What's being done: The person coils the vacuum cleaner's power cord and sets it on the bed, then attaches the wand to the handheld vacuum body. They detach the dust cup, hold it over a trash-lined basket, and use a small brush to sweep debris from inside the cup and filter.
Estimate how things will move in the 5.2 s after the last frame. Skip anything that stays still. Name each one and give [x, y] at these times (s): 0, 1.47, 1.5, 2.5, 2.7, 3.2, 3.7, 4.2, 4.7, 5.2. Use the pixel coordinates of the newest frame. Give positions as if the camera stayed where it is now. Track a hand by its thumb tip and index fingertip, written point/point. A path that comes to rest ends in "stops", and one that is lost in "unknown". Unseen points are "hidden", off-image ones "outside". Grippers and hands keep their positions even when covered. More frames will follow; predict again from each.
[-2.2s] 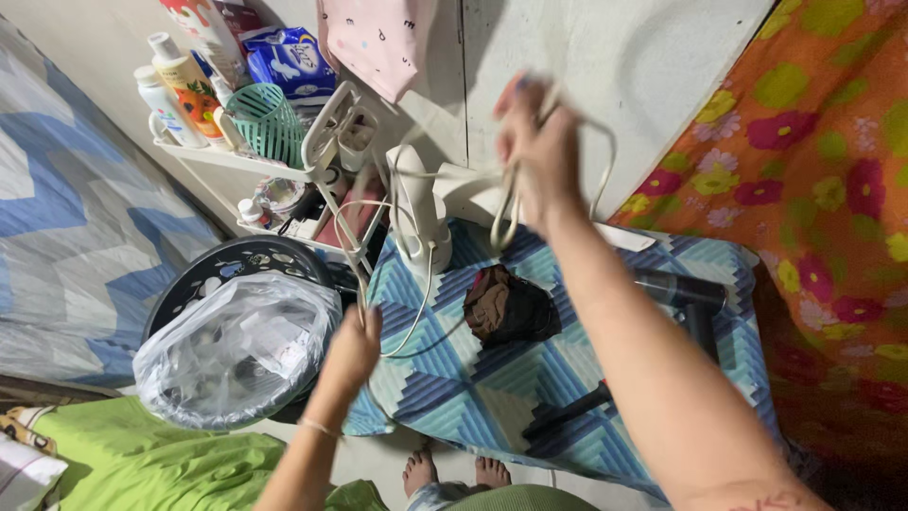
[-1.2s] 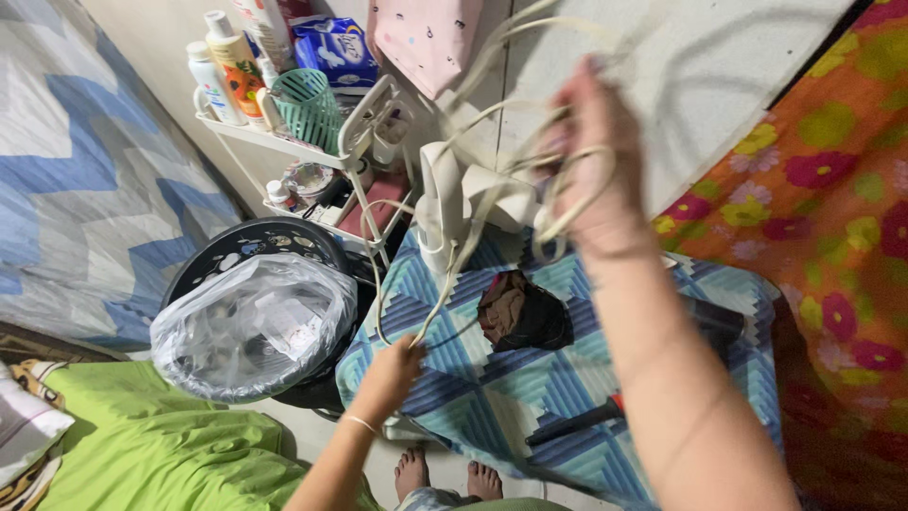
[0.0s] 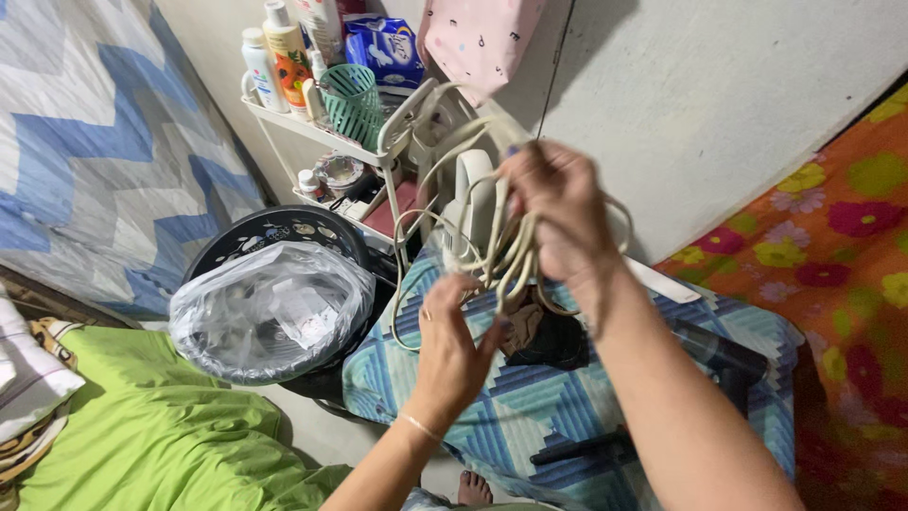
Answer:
cream power cord: [504, 241] [544, 213] [562, 206] [496, 281] [520, 230] [483, 297] [491, 282] [489, 330] [517, 355] [510, 364]
left hand: [497, 319]/[469, 289] [432, 381]/[426, 379] [426, 392]/[419, 390] [492, 359]/[449, 327] [495, 379]/[483, 369] [377, 249]/[400, 256] [434, 210]/[450, 200] [499, 246]/[499, 213] [521, 277]/[538, 286] [541, 335]/[549, 306]
right hand: [511, 152]/[504, 176] [598, 137]/[593, 143] [623, 131]/[618, 135] [499, 215]/[498, 214] [578, 137]/[566, 161] [532, 280]/[529, 287] [476, 328]/[466, 312] [548, 246]/[514, 261] [595, 245]/[571, 252] [535, 255]/[525, 249]

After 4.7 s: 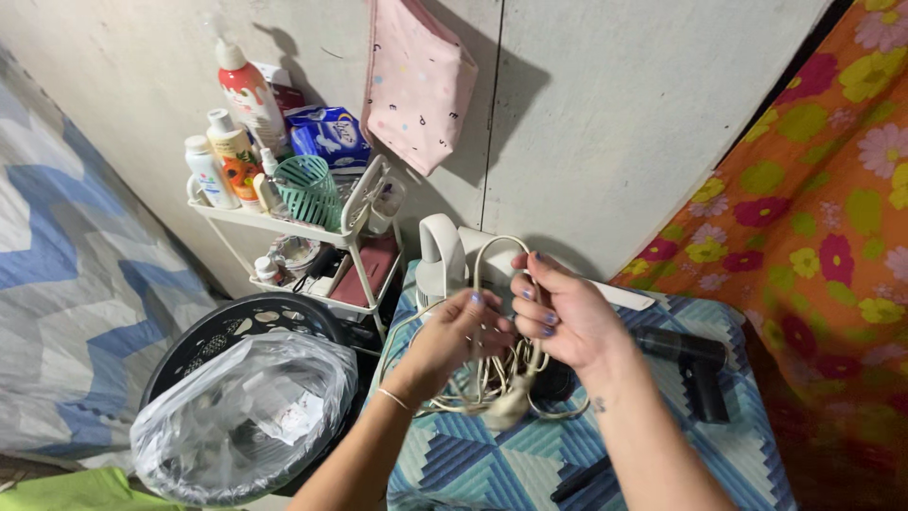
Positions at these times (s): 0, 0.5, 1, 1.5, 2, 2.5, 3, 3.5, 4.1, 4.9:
cream power cord: [494, 369] [489, 381] [490, 364] [481, 348] [479, 352] [466, 364] [473, 355] [491, 364] [487, 353] [486, 353]
left hand: [480, 300]/[496, 304] [509, 346]/[510, 320] [492, 350]/[455, 294] [512, 405]/[510, 407] [446, 269]/[446, 260] [479, 297]/[469, 252] [436, 280]/[448, 299] [471, 296]/[488, 281] [474, 376]/[467, 377] [480, 282]/[483, 270]
right hand: [536, 257]/[518, 268] [488, 278]/[478, 275] [494, 297]/[487, 300] [678, 193]/[647, 202] [573, 244]/[570, 254] [481, 340]/[481, 344] [512, 281]/[514, 309] [475, 309]/[471, 313] [540, 246]/[534, 282] [518, 299]/[532, 274]

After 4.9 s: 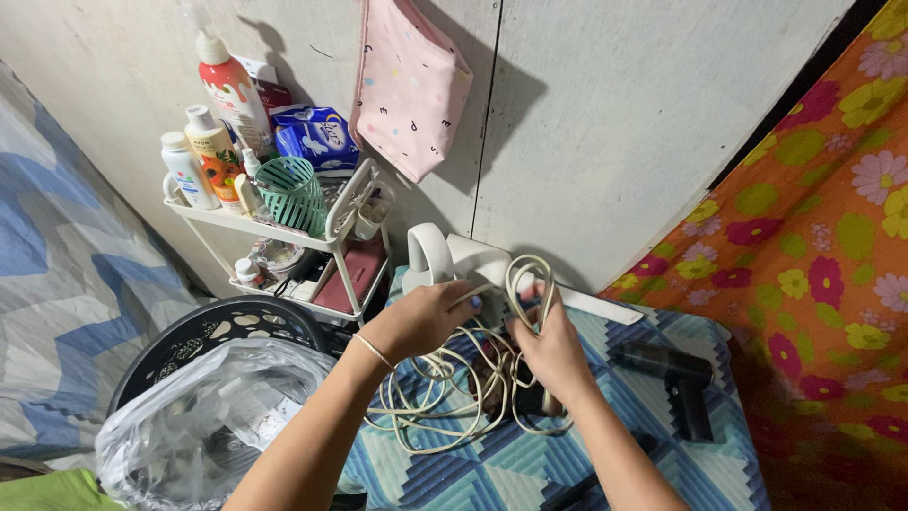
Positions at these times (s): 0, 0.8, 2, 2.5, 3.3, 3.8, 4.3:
cream power cord: [482, 376] [471, 384] [479, 385] [512, 365] [480, 376] [476, 385] [497, 374]
left hand: [478, 305]/[480, 292] [478, 304]/[475, 294] [458, 270]/[467, 285] [487, 382]/[484, 392] [426, 333]/[421, 334] [435, 316]/[432, 323] [442, 280]/[419, 269]
right hand: [514, 319]/[528, 293] [511, 303]/[503, 339] [467, 358]/[479, 371] [560, 268]/[544, 302] [483, 341]/[468, 320] [470, 368]/[490, 366] [489, 316]/[478, 328]

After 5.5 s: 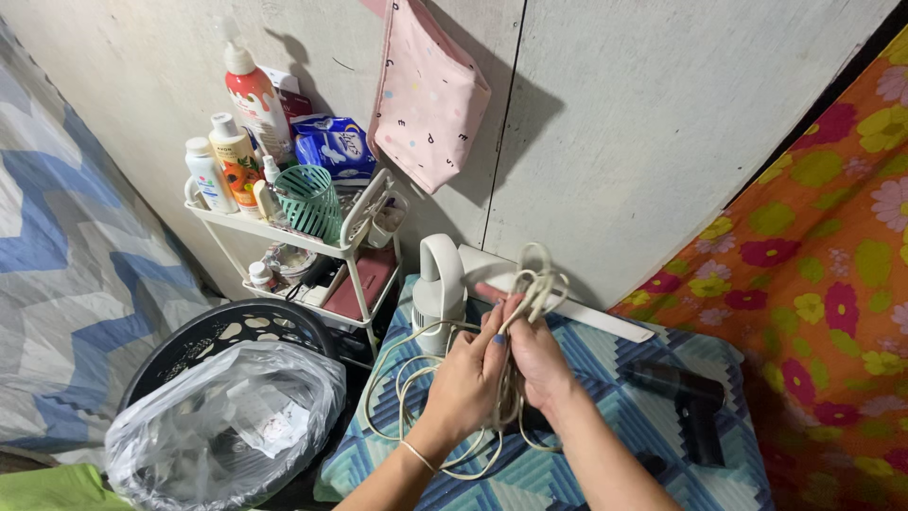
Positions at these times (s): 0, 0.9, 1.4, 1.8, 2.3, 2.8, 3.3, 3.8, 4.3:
cream power cord: [508, 376] [539, 353] [585, 381] [503, 380] [513, 384] [507, 369] [503, 365] [507, 362] [579, 354]
left hand: [502, 342]/[502, 301] [460, 388]/[445, 386] [428, 315]/[428, 333] [468, 285]/[462, 301] [470, 291]/[462, 302] [467, 304]/[484, 308] [489, 317]/[485, 314] [519, 417]/[492, 315] [416, 329]/[410, 344]
right hand: [511, 295]/[480, 289] [606, 261]/[581, 279] [592, 294]/[582, 295] [486, 356]/[482, 354] [490, 338]/[489, 352] [499, 319]/[491, 319] [494, 319]/[485, 323] [511, 292]/[505, 313] [545, 298]/[552, 299]

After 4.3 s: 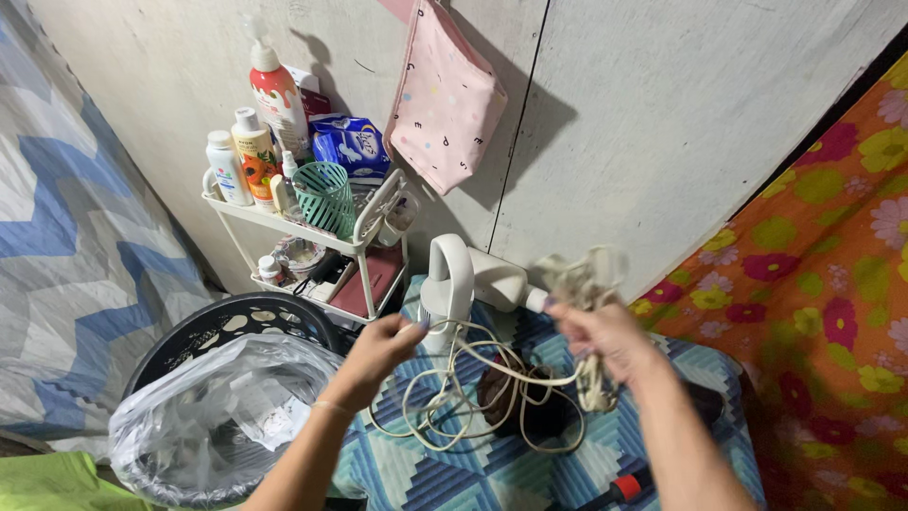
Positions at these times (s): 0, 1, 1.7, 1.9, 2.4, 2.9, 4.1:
cream power cord: [582, 362] [510, 363] [617, 339] [652, 354] [538, 356] [537, 363] [518, 362]
left hand: [421, 331]/[414, 345] [475, 305]/[488, 304] [467, 406]/[454, 408] [424, 371]/[414, 377] [502, 298]/[489, 302] [487, 302]/[495, 304] [498, 355]/[486, 325]
right hand: [551, 305]/[557, 306] [500, 320]/[492, 320] [655, 264]/[649, 288] [663, 280]/[665, 301] [512, 327]/[509, 318] stops

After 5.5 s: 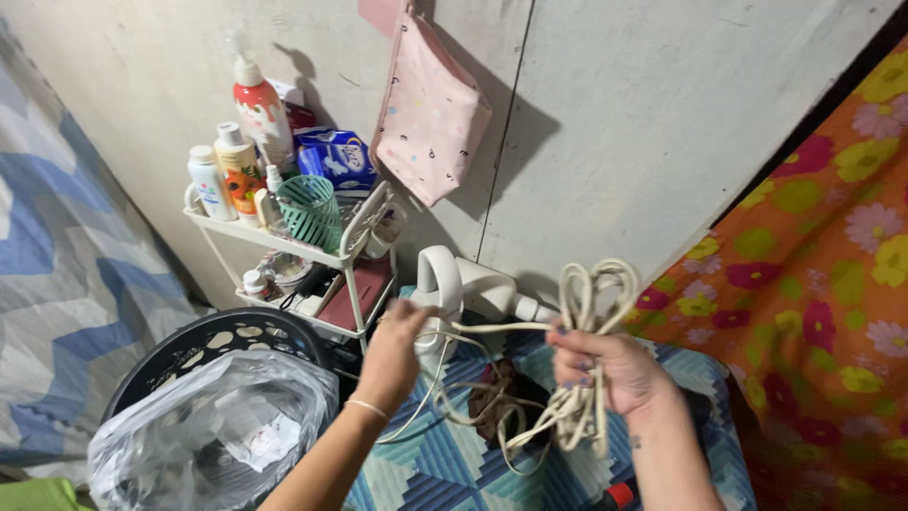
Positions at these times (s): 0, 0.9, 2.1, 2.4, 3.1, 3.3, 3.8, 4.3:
cream power cord: [586, 376] [577, 359] [522, 344] [564, 336] [578, 336] [571, 345] [538, 341] [487, 353]
left hand: [407, 339]/[435, 312] [488, 333]/[490, 349] [465, 359]/[463, 371] [445, 388]/[427, 394] [398, 408]/[412, 350] [470, 448]/[465, 441] [463, 324]/[458, 336] [473, 323]/[483, 312]
right hand: [563, 335]/[556, 336] [542, 324]/[536, 332] [532, 277]/[538, 299] [584, 269]/[593, 292] [546, 315]/[556, 321] [551, 289]/[560, 303] [509, 335]/[508, 324] [490, 331]/[474, 317]

